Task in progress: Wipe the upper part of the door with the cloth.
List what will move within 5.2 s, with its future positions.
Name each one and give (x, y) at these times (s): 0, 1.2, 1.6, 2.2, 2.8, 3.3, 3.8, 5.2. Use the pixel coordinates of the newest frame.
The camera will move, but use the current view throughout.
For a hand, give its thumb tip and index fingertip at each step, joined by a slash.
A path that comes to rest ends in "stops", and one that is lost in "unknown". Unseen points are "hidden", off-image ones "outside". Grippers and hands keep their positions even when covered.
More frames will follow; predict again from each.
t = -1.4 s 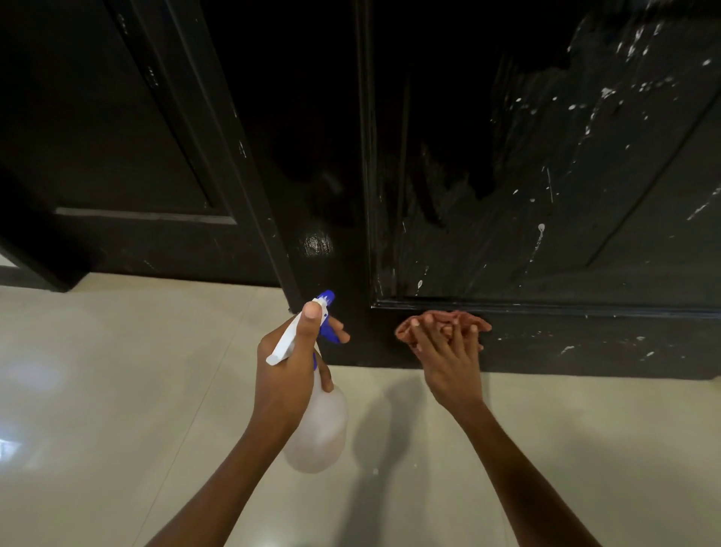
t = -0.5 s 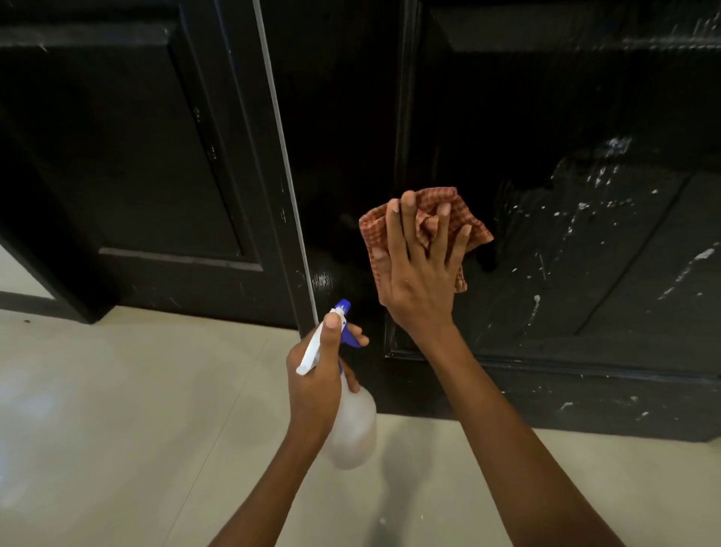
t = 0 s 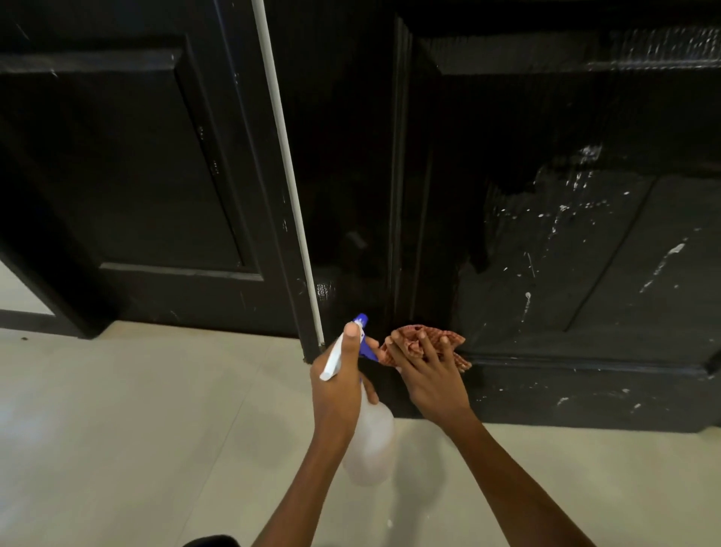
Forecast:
white spray bottle with blue nozzle: (367, 420) (359, 405) (353, 412) (376, 434) (358, 445) (442, 442) (444, 427) (465, 357)
red checkered cloth: (425, 347) (433, 274) (413, 359) (481, 379) (409, 369) (531, 379) (489, 350) (596, 254)
left hand: (355, 333)/(373, 348) (346, 333)/(364, 348) (347, 341)/(363, 356) (380, 350)/(394, 374) (363, 363)/(366, 370) (459, 359)/(465, 386) (449, 355)/(453, 368) (466, 254)/(469, 285)
right hand: (405, 373)/(393, 335) (389, 281)/(409, 247) (379, 369)/(403, 336) (453, 387)/(477, 356) (371, 379)/(401, 352) (538, 365)/(566, 359) (461, 336)/(490, 329) (558, 244)/(606, 217)

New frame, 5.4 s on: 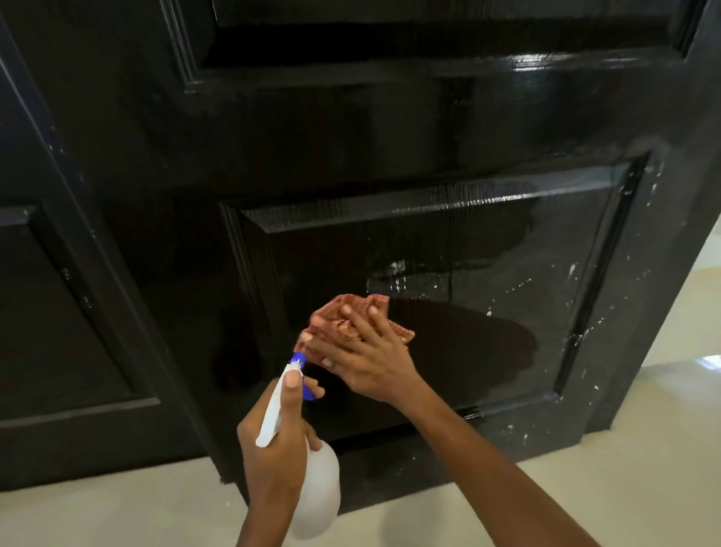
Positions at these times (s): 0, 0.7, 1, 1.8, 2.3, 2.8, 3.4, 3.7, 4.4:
white spray bottle with blue nozzle: (312, 468) (289, 454) (312, 437) (355, 370) (329, 363) (357, 355) (421, 343) (446, 326) (519, 277)
red checkered cloth: (354, 326) (309, 317) (513, 242) (526, 224) (407, 274) (467, 229) (463, 221) (523, 215) (607, 150)
left hand: (287, 381)/(311, 382) (271, 348)/(297, 360) (299, 336)/(322, 352) (343, 262)/(365, 291) (333, 225)/(350, 283) (354, 231)/(374, 273) (422, 222)/(435, 266) (454, 210)/(461, 255) (519, 168)/(524, 208)
right hand: (331, 357)/(315, 325) (303, 347)/(282, 314) (497, 237)/(534, 217) (510, 227)/(530, 200) (376, 285)/(390, 244) (443, 234)/(451, 202) (422, 239)/(441, 194) (505, 217)/(524, 175) (576, 150)/(609, 107)

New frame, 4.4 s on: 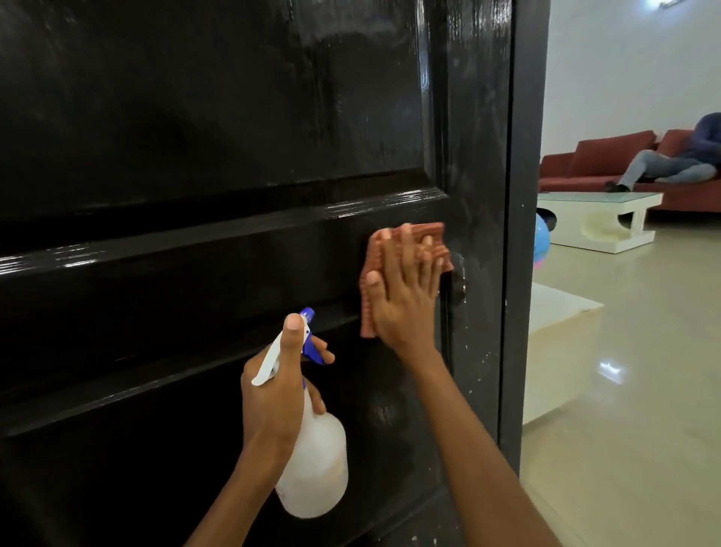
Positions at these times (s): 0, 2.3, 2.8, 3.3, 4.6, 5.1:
white spray bottle with blue nozzle: (311, 436) (346, 461) (348, 464) (358, 488) (372, 508) (390, 496)
red checkered cloth: (403, 268) hidden (424, 309) (429, 382) (461, 386) (482, 389)
left hand: (292, 322)/(323, 347) (359, 344)/(373, 384) (357, 344)/(374, 376) (370, 371)/(382, 404) (376, 391)/(391, 415) (390, 400)/(404, 420)

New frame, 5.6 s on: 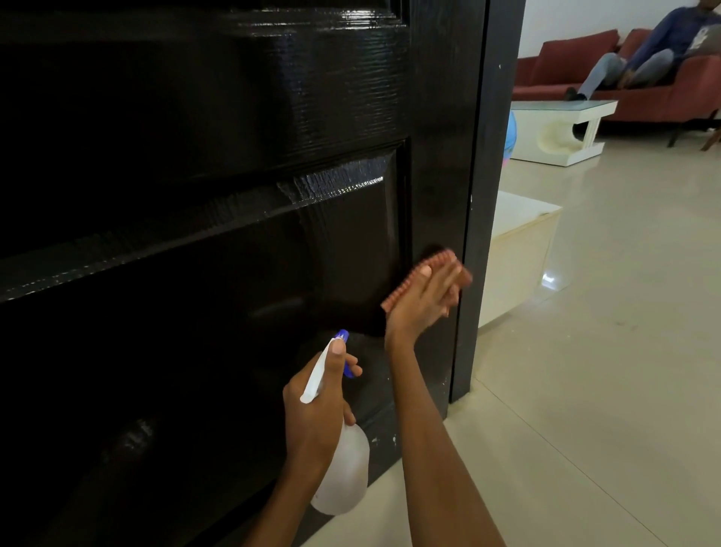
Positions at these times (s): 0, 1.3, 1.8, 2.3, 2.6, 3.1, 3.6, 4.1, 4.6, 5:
white spray bottle with blue nozzle: (340, 445) (312, 510) (309, 514) (289, 526) outside outside outside outside outside outside
red checkered cloth: (428, 282) hidden hidden (394, 342) (363, 414) (304, 456) (341, 453) (351, 446) (346, 460) (417, 399)
left hand: (338, 349)/(354, 367) (307, 409)/(327, 422) (303, 412)/(324, 424) (278, 426)/(301, 437) (238, 469)/(269, 476) outside/(211, 545) outside outside (263, 533)/(281, 534) (311, 486)/(332, 488)

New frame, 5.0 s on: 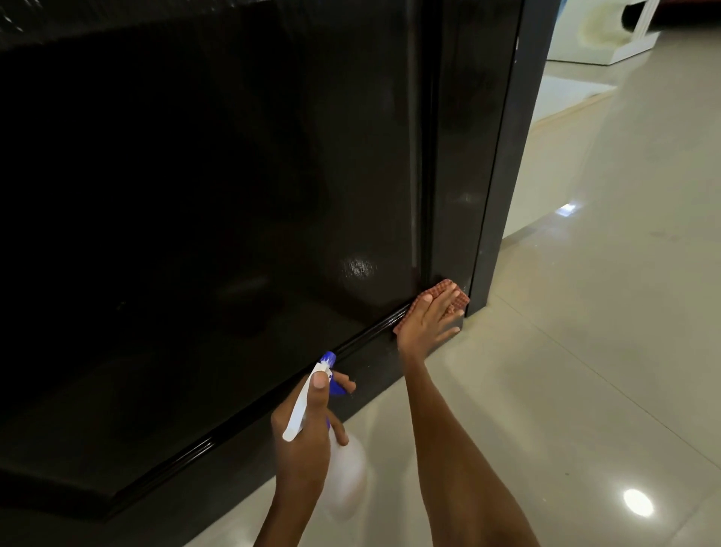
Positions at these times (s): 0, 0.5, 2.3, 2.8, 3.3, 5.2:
white spray bottle with blue nozzle: (339, 453) (363, 430) outside outside outside outside
red checkered cloth: (434, 306) (439, 326) (389, 360) (386, 371) (383, 380) hidden
left hand: (319, 380)/(344, 384) (352, 363)/(367, 370) (251, 452)/(275, 478) (231, 491)/(264, 509) (245, 490)/(275, 506) outside
right hand: (430, 296)/(452, 290) (459, 301)/(456, 311) (386, 346)/(392, 352) unknown

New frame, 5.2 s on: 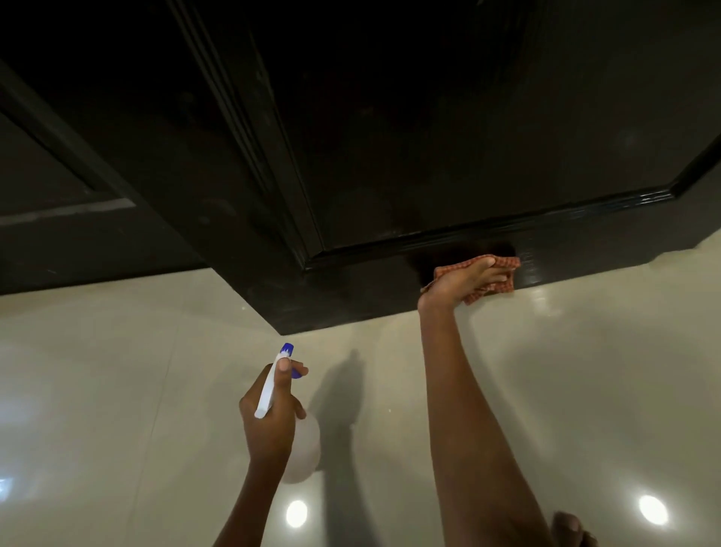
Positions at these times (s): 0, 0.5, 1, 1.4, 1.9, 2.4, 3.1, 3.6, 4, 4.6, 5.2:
white spray bottle with blue nozzle: (296, 431) (283, 435) (266, 440) (225, 436) (139, 396) outside hidden hidden hidden hidden hidden
red checkered cloth: hidden hidden (356, 303) (307, 301) (190, 134) outside hidden hidden hidden hidden hidden

